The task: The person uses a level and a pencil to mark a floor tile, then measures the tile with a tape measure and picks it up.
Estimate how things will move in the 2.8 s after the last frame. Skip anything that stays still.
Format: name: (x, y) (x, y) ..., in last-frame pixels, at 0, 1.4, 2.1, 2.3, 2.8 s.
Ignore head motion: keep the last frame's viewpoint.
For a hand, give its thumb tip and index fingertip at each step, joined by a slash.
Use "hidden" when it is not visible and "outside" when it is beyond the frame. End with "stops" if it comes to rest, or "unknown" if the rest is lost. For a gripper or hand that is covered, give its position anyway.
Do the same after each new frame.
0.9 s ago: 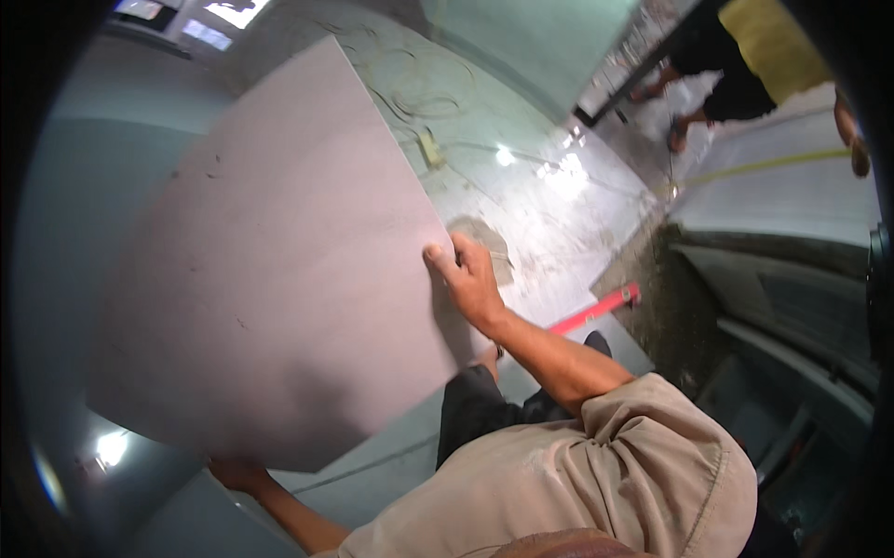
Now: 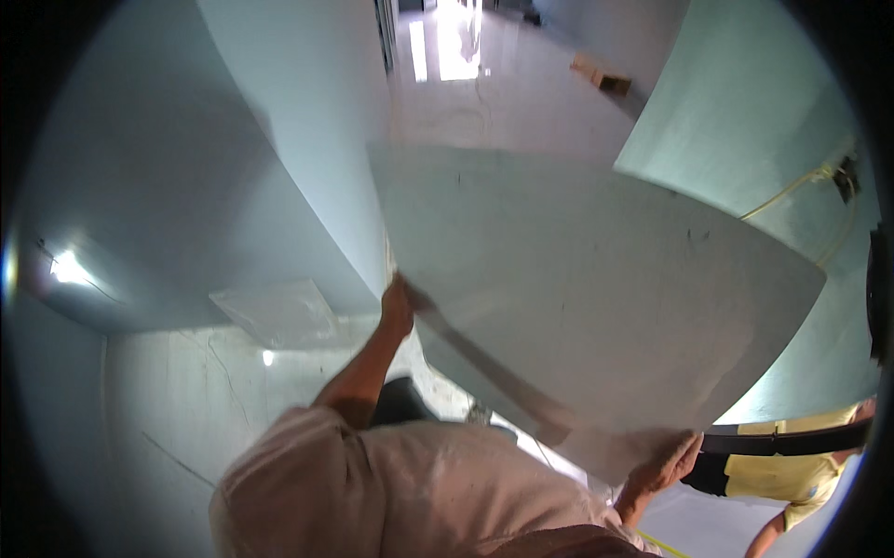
large light gray floor tile: (580, 300) (527, 172) (451, 159) (469, 138) (501, 94)
left hand: (398, 271)/(413, 269) (387, 168)/(399, 170) (337, 189)/(343, 197) (370, 145)/(368, 157) (421, 98)/(418, 109)
right hand: (698, 433)/(685, 420) (603, 230)/(598, 234) (544, 151)/(540, 162) (555, 143)/(549, 153) (564, 101)/(560, 110)

